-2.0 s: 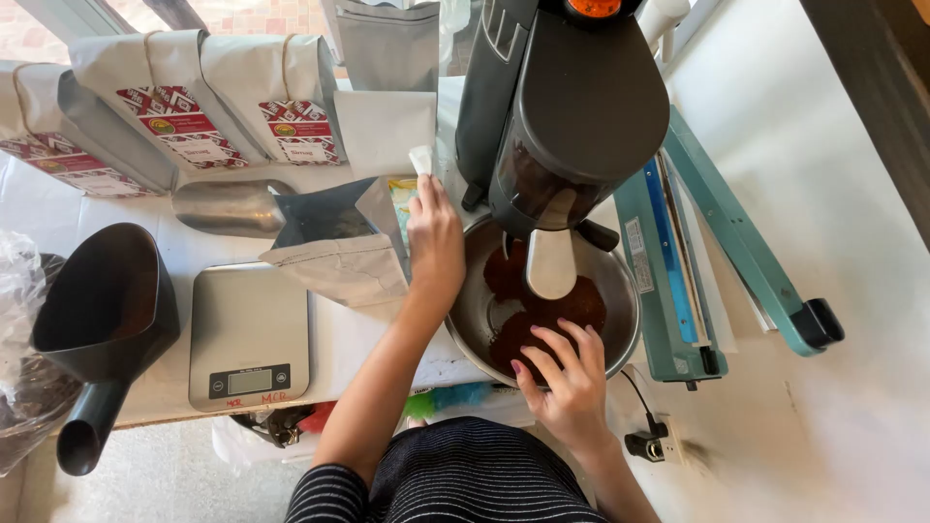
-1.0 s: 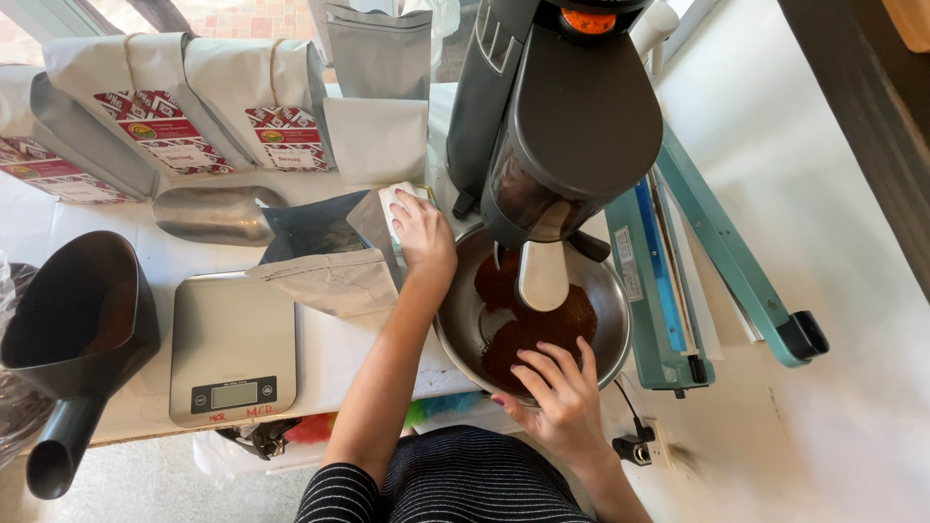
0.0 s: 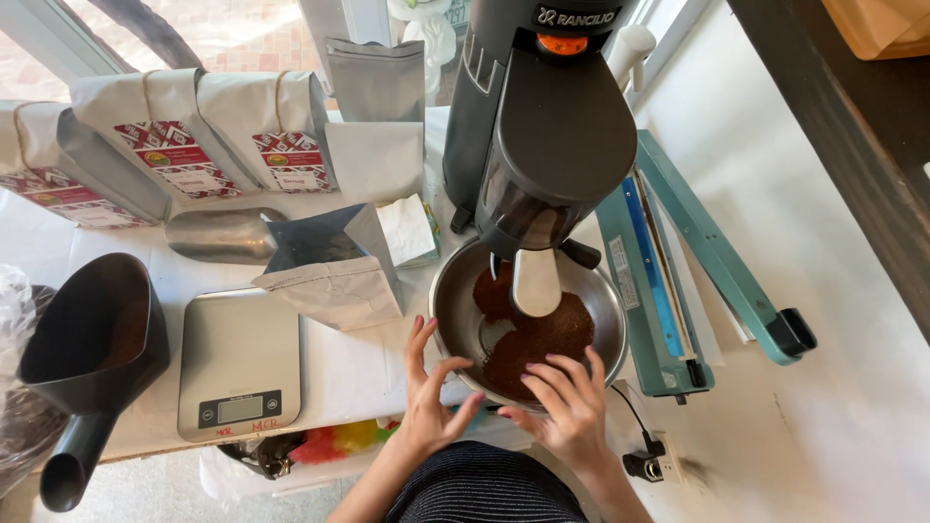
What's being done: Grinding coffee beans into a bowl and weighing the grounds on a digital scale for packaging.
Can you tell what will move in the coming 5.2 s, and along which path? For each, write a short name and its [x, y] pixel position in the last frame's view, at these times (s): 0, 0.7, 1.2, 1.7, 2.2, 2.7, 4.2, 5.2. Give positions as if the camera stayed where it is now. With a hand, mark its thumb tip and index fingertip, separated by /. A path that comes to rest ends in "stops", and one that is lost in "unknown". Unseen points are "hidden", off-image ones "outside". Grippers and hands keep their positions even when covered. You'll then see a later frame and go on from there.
left hand: [481, 391]/[471, 365] [493, 409]/[453, 366] [489, 410]/[449, 367] [484, 409]/[453, 367] [487, 415]/[452, 356] [486, 408]/[451, 366] stops
right hand: [498, 413]/[522, 381] [600, 365]/[627, 333] [604, 371]/[631, 337] [603, 376]/[623, 342] [610, 374]/[631, 344] [606, 374]/[625, 344] [604, 376]/[624, 345] [593, 378]/[601, 346]

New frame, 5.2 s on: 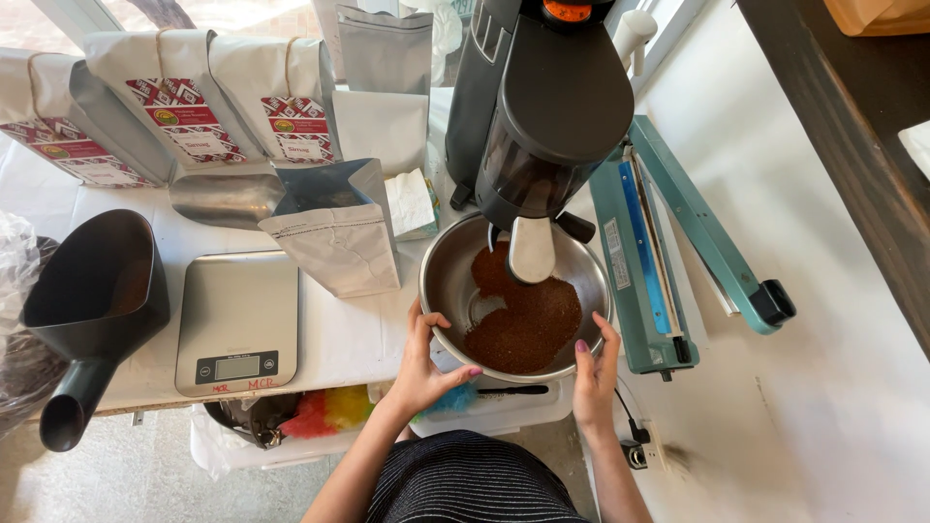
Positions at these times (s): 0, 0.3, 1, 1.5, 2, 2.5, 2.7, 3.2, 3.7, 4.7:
left hand: [477, 368]/[447, 328] [477, 368]/[447, 328] [477, 367]/[446, 327] [477, 370]/[441, 327] [478, 369]/[441, 326] [468, 366]/[438, 327] [463, 364]/[436, 324] [460, 362]/[427, 317] [453, 361]/[424, 314] [448, 353]/[427, 315]

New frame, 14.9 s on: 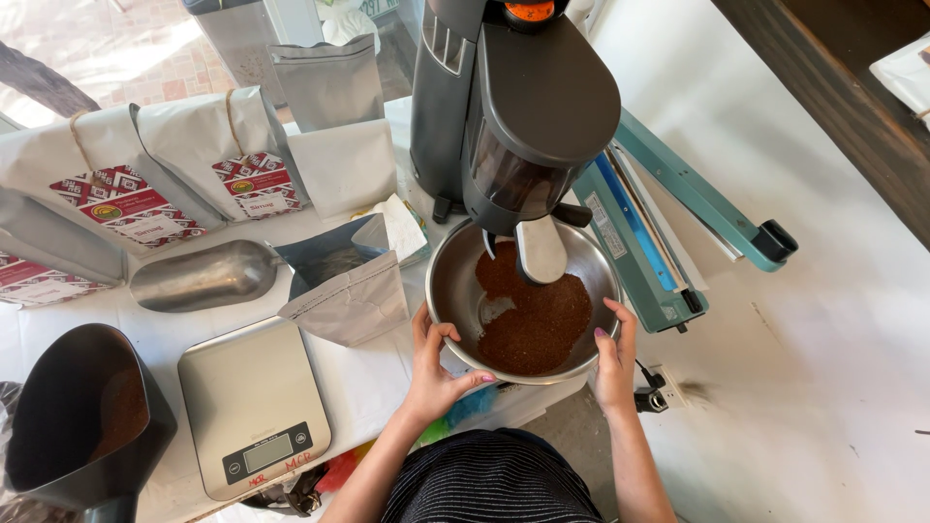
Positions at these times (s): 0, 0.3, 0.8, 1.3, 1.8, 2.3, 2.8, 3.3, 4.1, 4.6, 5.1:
stainless steel bowl: [523, 299] [523, 299] [524, 299] [524, 299] [525, 297] [524, 297] [524, 297] [525, 297] [536, 289] [545, 284] [541, 282]
black grinder dosing lever: [573, 215] [573, 215] [573, 215] [573, 215] [573, 215] [573, 215] [573, 215] [573, 215] [576, 164] [579, 176] [571, 212]
left hand: [496, 376]/[452, 339] [496, 377]/[453, 339] [496, 376]/[452, 339] [496, 376]/[452, 339] [496, 375]/[453, 338] [496, 376]/[453, 339] [496, 375]/[454, 337] [497, 376]/[455, 338] [504, 367]/[459, 324] [510, 357]/[465, 316] [503, 350]/[461, 310]
right hand: [603, 328]/[608, 299] [603, 328]/[608, 300] [601, 327]/[606, 300] [600, 329]/[606, 300] [602, 328]/[607, 300] [602, 327]/[607, 299] [602, 327]/[607, 300] [598, 326]/[610, 297] [566, 155]/[560, 165] [586, 173]/[573, 170] [585, 212]/[575, 218]

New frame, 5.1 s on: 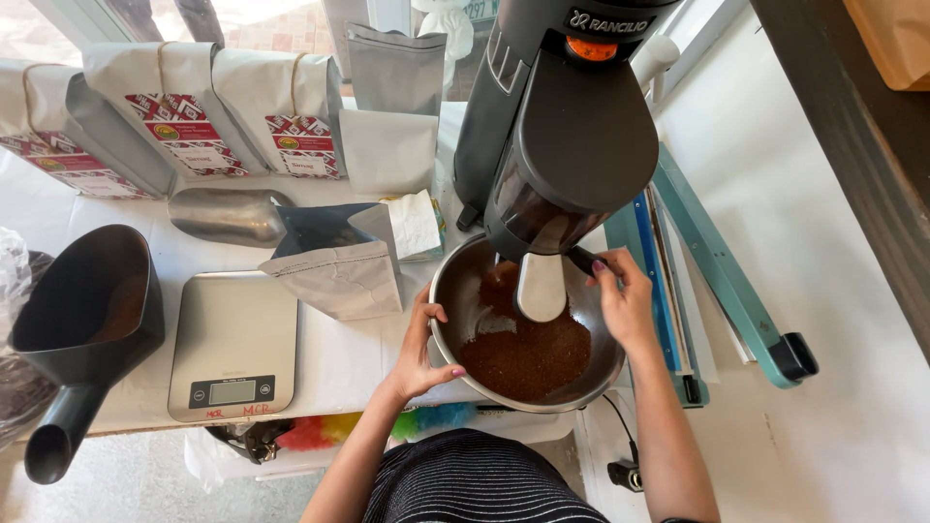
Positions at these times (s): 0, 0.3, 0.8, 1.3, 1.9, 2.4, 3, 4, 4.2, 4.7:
black grinder dosing lever: [584, 260] [589, 252] [598, 238] [585, 262] [598, 232] [597, 228] [595, 224] [590, 267] stops
left hand: [466, 374]/[442, 322] [449, 336]/[437, 302] [445, 300]/[442, 284] [444, 299]/[441, 284] [437, 296]/[446, 292] [438, 292]/[454, 288] [441, 295]/[454, 271] [441, 299]/[455, 273] [448, 301]/[455, 271] [478, 397]/[454, 339]
right hand: [599, 265]/[587, 267] [608, 202]/[596, 207] [609, 235]/[598, 227] [602, 267]/[593, 265] [611, 226]/[594, 228] [603, 206]/[591, 208] [614, 224]/[596, 214] [586, 386]/[584, 350] [601, 391]/[582, 358] [585, 395]/[575, 358]

